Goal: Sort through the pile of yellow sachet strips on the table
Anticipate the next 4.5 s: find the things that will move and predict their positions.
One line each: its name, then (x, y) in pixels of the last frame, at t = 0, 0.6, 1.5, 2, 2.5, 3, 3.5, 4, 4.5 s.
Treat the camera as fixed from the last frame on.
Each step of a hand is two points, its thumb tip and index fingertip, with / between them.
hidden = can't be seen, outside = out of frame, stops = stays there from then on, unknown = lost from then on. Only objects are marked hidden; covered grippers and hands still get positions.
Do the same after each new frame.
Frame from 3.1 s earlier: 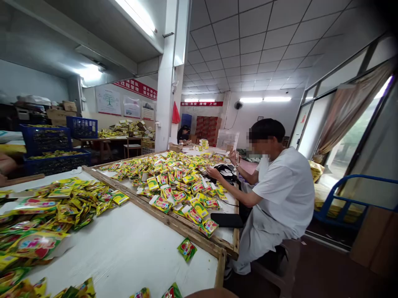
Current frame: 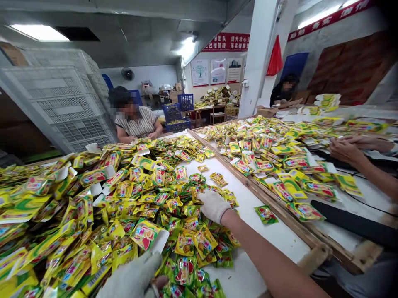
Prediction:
yellow carton with open flap: (147, 236) (147, 236) (147, 236) (151, 243) (168, 226) (168, 227) (172, 233) (179, 233) (177, 232)
small bunch of yellow sachets: hidden (197, 193) (186, 223) (187, 207) (189, 204) (188, 205) (190, 217) (187, 215) hidden
left hand: (162, 265)/(167, 251) (185, 213)/(185, 216) (179, 227)/(180, 221) (145, 244)/(155, 221) (167, 235)/(160, 219) (160, 238)/(162, 223) (167, 241)/(168, 220) (169, 244)/(174, 221) (168, 244)/(173, 219)
right hand: (204, 205)/(199, 200) (200, 195)/(198, 187) (186, 228)/(181, 220) (188, 205)/(187, 196) (189, 203)/(187, 198) (189, 206)/(187, 197) (188, 214)/(188, 210) (188, 218)/(189, 219) (186, 228)/(185, 235)

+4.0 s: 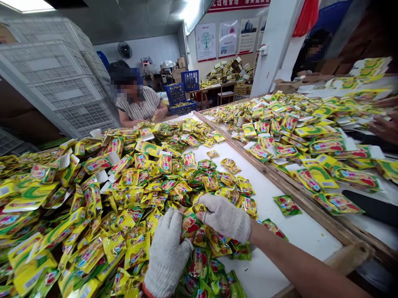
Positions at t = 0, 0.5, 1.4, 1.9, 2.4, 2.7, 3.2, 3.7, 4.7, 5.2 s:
yellow carton with open flap: (190, 224) (188, 224) (276, 101) hidden hidden hidden hidden hidden hidden hidden
small bunch of yellow sachets: hidden hidden hidden hidden (200, 200) (200, 200) (187, 217) (191, 220) (200, 202) (194, 212)
yellow carton with open flap: hidden hidden hidden hidden hidden hidden hidden hidden (91, 274) (81, 281)
left hand: (180, 235)/(184, 212) (179, 236)/(183, 209) (113, 259)/(110, 258) (177, 213)/(176, 221) (191, 226)/(193, 226) (185, 222)/(185, 225) (180, 215)/(178, 217) (187, 220)/(186, 230) (89, 271)/(91, 250) outside
right hand: (200, 210)/(201, 210) (199, 222)/(197, 228) (261, 153)/(247, 160) (189, 223)/(189, 210) (202, 197)/(211, 198) (203, 197)/(215, 197) (193, 220)/(204, 218) (198, 227)/(197, 224) (200, 203)/(199, 189) (192, 217)/(195, 199)

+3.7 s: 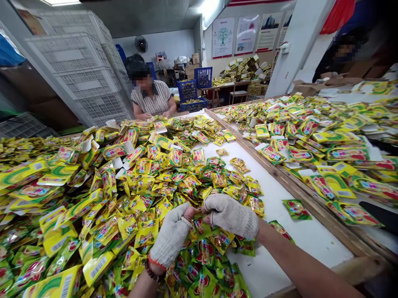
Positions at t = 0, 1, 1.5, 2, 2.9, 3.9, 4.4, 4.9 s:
small bunch of yellow sachets: (198, 211) (208, 194) (203, 203) (202, 207) (206, 204) hidden hidden hidden
yellow carton with open flap: hidden (108, 246) (99, 250) (140, 238) (195, 221) (193, 216) (287, 100) hidden
left hand: (195, 210)/(194, 220) (108, 242)/(108, 225) (71, 275)/(66, 264) unknown
right hand: (205, 218)/(204, 215) (209, 195)/(208, 183) (202, 206)/(204, 192) (200, 211)/(201, 199) (204, 206)/(206, 201) (200, 218)/(212, 222) (263, 155)/(251, 158) (219, 194)/(213, 193)

